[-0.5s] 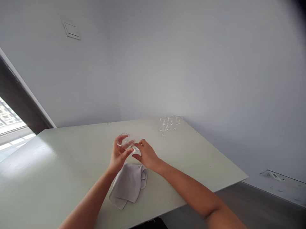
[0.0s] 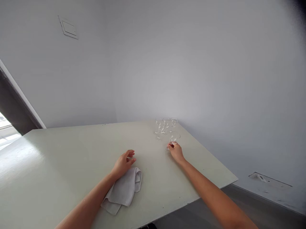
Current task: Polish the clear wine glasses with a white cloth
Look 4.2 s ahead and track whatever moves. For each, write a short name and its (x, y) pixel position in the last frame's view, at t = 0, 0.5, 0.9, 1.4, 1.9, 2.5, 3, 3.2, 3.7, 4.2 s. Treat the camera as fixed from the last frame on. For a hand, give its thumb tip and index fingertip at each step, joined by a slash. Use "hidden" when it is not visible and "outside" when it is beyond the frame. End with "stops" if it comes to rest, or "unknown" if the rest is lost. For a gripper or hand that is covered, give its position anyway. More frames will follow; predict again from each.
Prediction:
white cloth: (123, 190) (123, 190) (123, 190) (120, 189) (123, 187) (125, 148) (127, 179) (133, 167) (118, 136) (1, 179)
wide clear coupe glass: (174, 140) (171, 130) (168, 132) stops
left hand: (134, 159)/(135, 153) (134, 161)/(136, 158) (134, 157)/(135, 156) (114, 196)/(107, 192) (109, 175)/(117, 165) (114, 147)/(118, 145) (117, 173)/(125, 161) (143, 179)/(141, 159) (123, 141)/(123, 135) (8, 179)/(8, 174)
right hand: (169, 145)/(168, 145) (167, 135)/(167, 137) (165, 148)/(163, 147) (123, 214)/(123, 196) (130, 174)/(127, 177) (140, 146)/(131, 144) (138, 173)/(134, 174) (147, 154)/(145, 156) (146, 159)/(146, 161) (145, 167)/(142, 169)

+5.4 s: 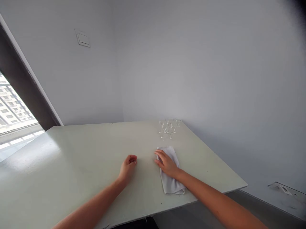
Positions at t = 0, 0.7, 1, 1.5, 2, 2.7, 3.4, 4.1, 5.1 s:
white cloth: (170, 172) (163, 169) stops
wide clear coupe glass: (171, 132) (171, 132) (171, 132) (171, 132) (171, 132) (171, 132) (171, 132) (171, 132) (138, 132)
clear wine glass: (162, 130) (162, 130) (162, 128) (107, 133) (80, 134) (71, 142) stops
clear wine glass: hidden hidden hidden (161, 125) (161, 125) (162, 127) (82, 137) (81, 134) (81, 134)
left hand: (135, 162)/(136, 159) (162, 136)/(161, 132) (165, 135)/(164, 134) (111, 136)/(111, 135) (84, 138)/(78, 135) (165, 131)/(163, 128) (91, 144)/(89, 144) (75, 149)/(67, 150) (142, 138)/(141, 137)
right hand: (156, 161)/(154, 154) (151, 150)/(150, 150) (154, 148)/(153, 149) (153, 151)/(151, 152) (153, 151)/(151, 153) (153, 153)/(151, 154) (151, 154)/(150, 155) (174, 137)/(175, 137) (158, 148)/(156, 145)

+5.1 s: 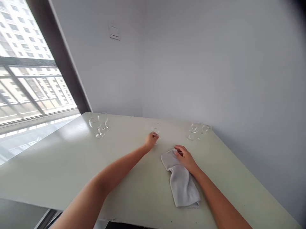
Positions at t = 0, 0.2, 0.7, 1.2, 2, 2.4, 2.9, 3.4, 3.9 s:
wide clear coupe glass: (155, 130) (117, 134) (89, 135) (87, 135) stops
clear wine glass: (193, 132) (193, 132) (193, 132) (193, 130) (136, 137) (114, 128) (114, 124) stops
clear wine glass: (205, 130) (205, 130) (205, 130) (205, 130) (205, 130) (205, 130) (205, 130) (184, 129) (130, 136)
left hand: (158, 137)/(158, 136) (123, 138)/(122, 137) (95, 138)/(93, 138) (85, 143)/(81, 136) (142, 143)/(143, 144) (120, 130)/(119, 129) (118, 126)/(117, 126) (126, 136)/(126, 132) (135, 142)/(135, 143)
right hand: (176, 153)/(173, 148) (172, 158)/(169, 154) (174, 154)/(172, 151) (186, 135)/(189, 133) (135, 146)/(134, 139) (163, 142)/(166, 134) (198, 137)/(204, 137) (177, 134)/(178, 133) (146, 154)/(144, 144)

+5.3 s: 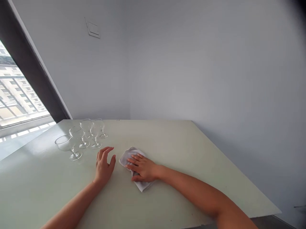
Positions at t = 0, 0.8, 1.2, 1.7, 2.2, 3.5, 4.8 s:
white cloth: (137, 167) (201, 138) (156, 152) (184, 193) (185, 155) (145, 167) (138, 154)
clear wine glass: (93, 135) (93, 135) (93, 135) (93, 135) (93, 135) (92, 142) (127, 151)
left hand: (113, 155)/(113, 149) (115, 157)/(118, 152) (115, 157)/(117, 151) (114, 156)/(115, 150) (114, 156)/(115, 148) (100, 146)/(97, 145) (128, 153)/(127, 144)
right hand: (133, 180)/(127, 165) (193, 135)/(196, 133) (150, 156)/(150, 147) (179, 196)/(172, 180) (175, 153)/(178, 148) (148, 150)/(146, 152) (143, 157)/(139, 148)

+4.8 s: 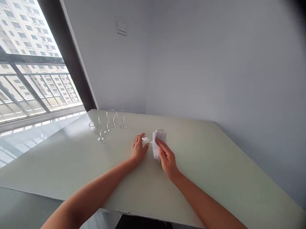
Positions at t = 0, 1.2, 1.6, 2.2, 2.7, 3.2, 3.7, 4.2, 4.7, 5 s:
white cloth: (159, 144) (159, 166) (158, 171) (159, 166) (161, 168) (158, 166) (154, 189) (161, 185) (160, 157) (165, 139)
clear wine glass: (145, 141) (157, 148) (156, 153) (158, 149) (159, 150) (157, 152) (158, 167) (160, 167) (158, 144) (153, 136)
left hand: (146, 144)/(145, 135) (152, 153)/(154, 145) (152, 156)/(153, 152) (151, 152)/(152, 149) (152, 154)/(153, 150) (150, 154)/(152, 149) (152, 169)/(155, 160) (152, 169)/(154, 164) (154, 146)/(150, 147) (153, 134)/(153, 143)
right hand: (162, 148)/(158, 139) (159, 151)/(156, 150) (160, 157)/(157, 154) (162, 154)/(158, 150) (163, 154)/(160, 152) (159, 158)/(156, 151) (158, 177)/(155, 171) (162, 179)/(156, 171) (161, 153)/(154, 144) (167, 139)/(157, 135)

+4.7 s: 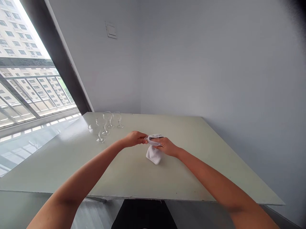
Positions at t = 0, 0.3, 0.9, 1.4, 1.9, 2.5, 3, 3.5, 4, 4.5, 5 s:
white cloth: (154, 150) (158, 135) (169, 128) (156, 128) (152, 131) (153, 137) (150, 146) (150, 145) (150, 136) (153, 149) (152, 138)
clear wine glass: (152, 139) (148, 133) (150, 127) (156, 135) (149, 126) (154, 128) (146, 132) (145, 130) (142, 127) (146, 129) (144, 127)
left hand: (148, 142)/(145, 143) (147, 131)/(148, 139) (149, 131)/(153, 131) (152, 139)/(155, 137) (149, 135)/(149, 129) (149, 137)/(151, 130) (151, 136)/(152, 131) (150, 133)/(150, 130) (149, 131)/(145, 128) (150, 136)/(154, 134) (150, 132)/(149, 131)
right hand: (155, 147)/(149, 140) (160, 135)/(151, 132) (168, 130)/(164, 123) (154, 128)/(157, 134) (155, 127)/(152, 125) (153, 133)/(151, 132) (151, 139)/(149, 141) (151, 139)/(150, 141) (147, 140)/(148, 138) (153, 137)/(150, 138) (153, 135)/(152, 133)

